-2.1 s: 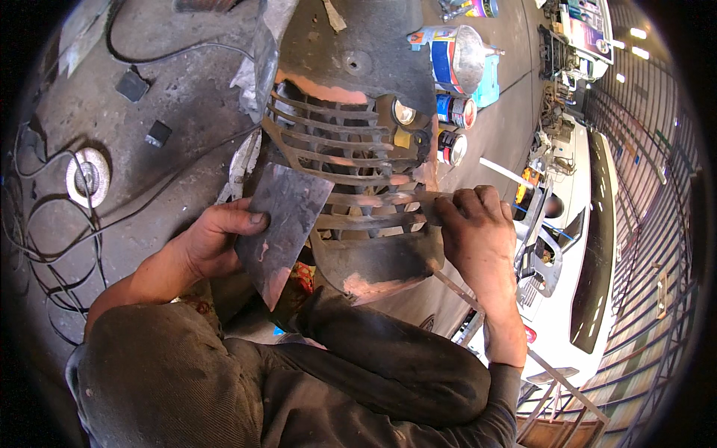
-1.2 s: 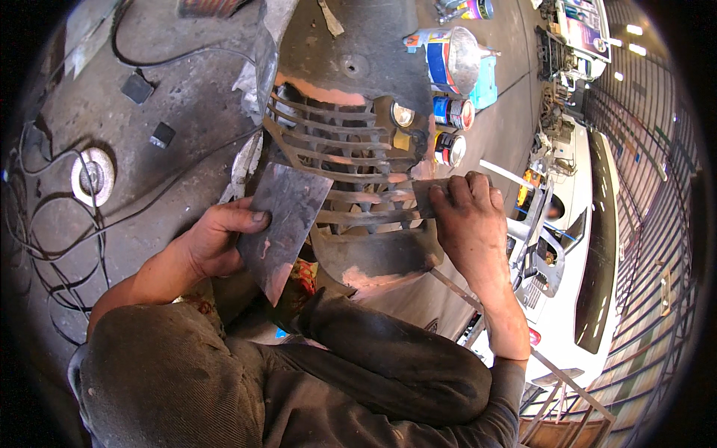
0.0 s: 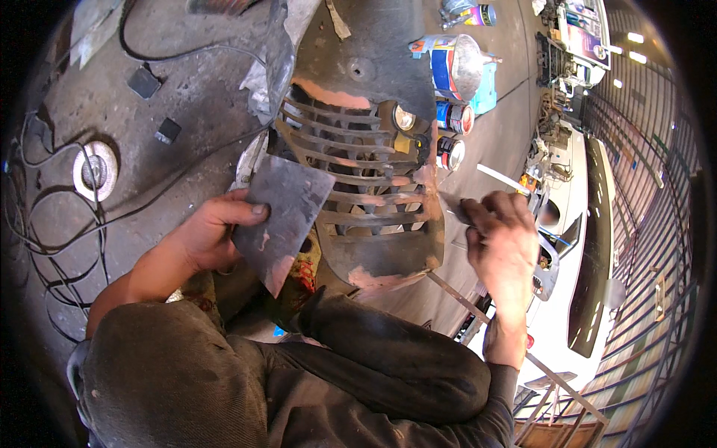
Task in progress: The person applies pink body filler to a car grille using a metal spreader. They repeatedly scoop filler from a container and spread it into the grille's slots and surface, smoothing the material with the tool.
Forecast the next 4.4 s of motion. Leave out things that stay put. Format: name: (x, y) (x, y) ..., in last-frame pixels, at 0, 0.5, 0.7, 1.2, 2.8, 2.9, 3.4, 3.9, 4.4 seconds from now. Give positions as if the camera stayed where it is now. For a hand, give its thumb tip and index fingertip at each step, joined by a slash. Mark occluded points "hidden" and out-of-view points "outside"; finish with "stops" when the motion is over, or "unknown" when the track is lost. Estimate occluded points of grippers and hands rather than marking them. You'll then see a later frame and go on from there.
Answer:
square metal mixing plate with pink filler smear: (282, 220) (309, 105) (272, 83) (193, 78) (249, 100) (251, 101) (256, 65) (142, 89) (150, 101)
thin metal spreader: (459, 208) (396, 181) (422, 141) (355, 154) outside outside outside outside (226, 11)
left hand: (258, 207)/(287, 196) (286, 106)/(310, 74) (240, 84)/(272, 49) (139, 113)/(187, 12) (217, 85)/(253, 48) (216, 86)/(253, 49) (187, 34)/(263, 24) (97, 107)/(133, 82) (105, 113)/(136, 90)
right hand: (480, 230)/(470, 206) (409, 226)/(407, 210) (425, 195)/(414, 176) (350, 222)/(291, 191) (403, 169)/(370, 164) (404, 168)/(374, 161) (426, 179)/(410, 155) (456, 198)/(441, 180) (436, 189)/(430, 174)

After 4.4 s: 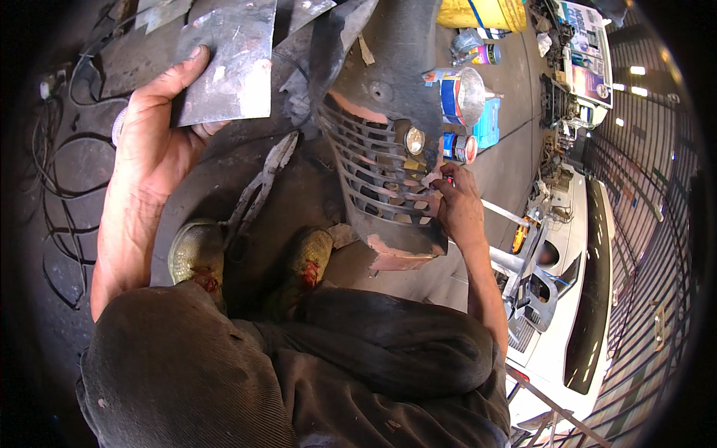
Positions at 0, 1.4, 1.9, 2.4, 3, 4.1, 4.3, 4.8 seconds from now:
square metal mixing plate with pink filler smear: (226, 65) (206, 74) (110, 108) (134, 100) (113, 100) (115, 83) (119, 85) (128, 84)
thin metal spreader: (300, 16) (271, 23) (144, 57) (175, 49) (154, 39) (155, 22) (157, 28) (170, 31)
left hand: (190, 59)/(215, 54) (179, 69)/(206, 64) (95, 118)/(108, 106) (112, 105)/(131, 93) (92, 109)/(113, 94) (100, 99)/(119, 79) (102, 103)/(121, 79) (112, 97)/(127, 80)
right hand: (439, 198)/(433, 184) (482, 136)/(482, 119) (444, 101)/(442, 103) (461, 139)/(460, 124) (431, 262)/(433, 257) (437, 249)/(435, 195) (432, 244)/(428, 197) (435, 240)/(426, 199)

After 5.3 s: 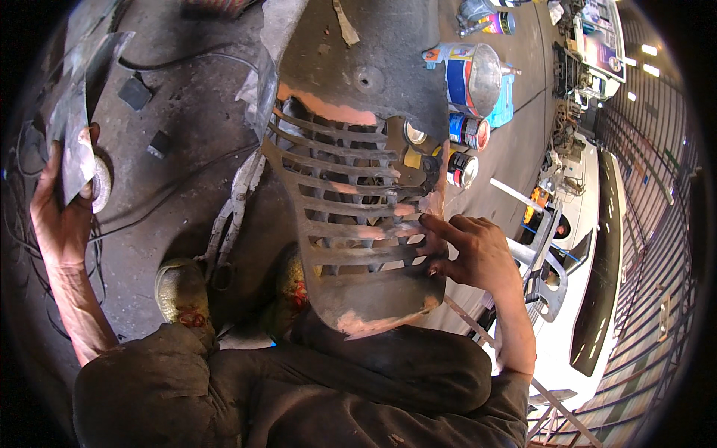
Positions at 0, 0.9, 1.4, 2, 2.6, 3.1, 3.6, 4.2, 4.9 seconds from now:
square metal mixing plate with pink filler smear: (72, 142) (71, 139) (64, 150) (51, 155) (40, 166) (29, 187) (33, 181) (40, 173) (55, 156)
thin metal spreader: (101, 66) (100, 68) (90, 68) (71, 77) (63, 80) (46, 92) (52, 88) (57, 85) (80, 74)
left hand: (61, 170)/(67, 140) (66, 171)/(73, 134) (45, 168)/(64, 139) (37, 182)/(53, 149) (27, 201)/(43, 154) (19, 218)/(31, 168) (22, 211)/(37, 161) (27, 203)/(42, 162) (39, 180)/(57, 144)
right hand: (439, 269)/(430, 220) (437, 270)/(432, 229) (420, 258)/(428, 221) (450, 228)/(450, 204) (439, 207)/(442, 192) (427, 197)/(425, 181) (424, 198)/(425, 186) (449, 216)/(427, 202) (451, 208)/(431, 186)

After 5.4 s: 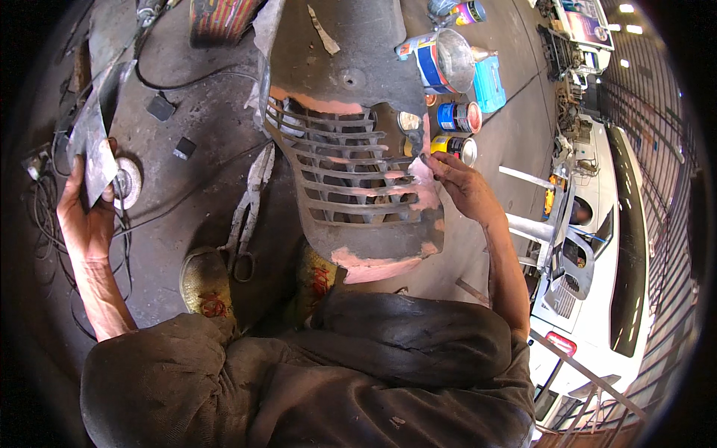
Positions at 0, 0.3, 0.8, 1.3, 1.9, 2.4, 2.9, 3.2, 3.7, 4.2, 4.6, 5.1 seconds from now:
right hand: (447, 182)/(424, 162) (445, 191)/(429, 169) (440, 175)/(421, 154) (438, 178)/(419, 158) (436, 175)/(417, 156) (437, 181)/(423, 160) (437, 192)/(428, 161) (435, 196)/(424, 167) (445, 196)/(435, 169) (436, 196)/(419, 170) (439, 193)/(417, 168) (440, 182)/(422, 158)

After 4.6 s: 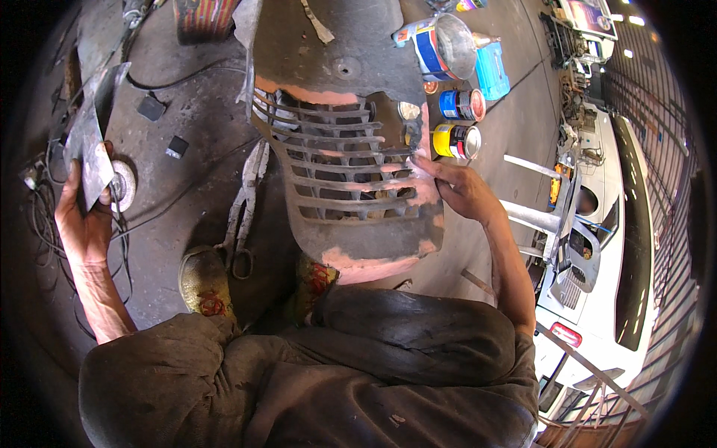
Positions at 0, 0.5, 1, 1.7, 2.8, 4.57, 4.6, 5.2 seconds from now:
square metal mixing plate with pink filler smear: (88, 153) (89, 153) (88, 152) (86, 153) (87, 153) (258, 197) (249, 191) (129, 145)
thin metal spreader: (106, 92) (108, 92) (107, 90) (106, 91) (107, 93) (376, 68) (394, 73) (404, 157)
left hand: (77, 170)/(90, 146) (76, 170)/(93, 147) (77, 174)/(91, 151) (77, 173)/(90, 149) (79, 176)/(91, 149) (215, 204)/(251, 166) (209, 205)/(243, 165) (98, 161)/(127, 134)
right hand: (441, 186)/(417, 160) (442, 174)/(422, 149) (448, 189)/(429, 170) (440, 189)/(416, 171) (447, 196)/(429, 179) (434, 117)/(411, 102) (437, 120)/(422, 104) (448, 162)/(428, 150)

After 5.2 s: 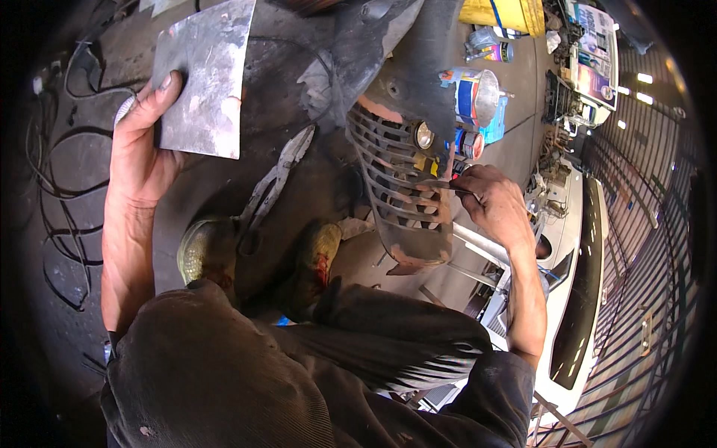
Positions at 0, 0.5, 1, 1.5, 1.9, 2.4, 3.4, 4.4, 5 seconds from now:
square metal mixing plate with pink filler smear: (204, 81) (202, 89) (213, 94) (214, 94) (212, 95) (206, 97) (384, 137) (226, 107) (226, 114)
thin metal spreader: (439, 183) (438, 180) (433, 180) (433, 179) (428, 186) (436, 172) (444, 73) (284, 38) (285, 50)
left hand: (164, 81)/(198, 67) (164, 83)/(198, 70) (174, 88)/(208, 73) (172, 88)/(206, 72) (171, 89)/(203, 74) (166, 89)/(201, 73) (356, 138)/(367, 124) (192, 106)/(208, 93) (194, 114)/(207, 97)
right hand: (472, 196)/(460, 183) (452, 193)/(444, 182) (451, 187)/(442, 176) (448, 186)/(440, 176) (440, 192)/(435, 182) (456, 179)/(453, 174) (464, 146)/(449, 128) (440, 222)/(436, 193) (438, 216)/(424, 193)

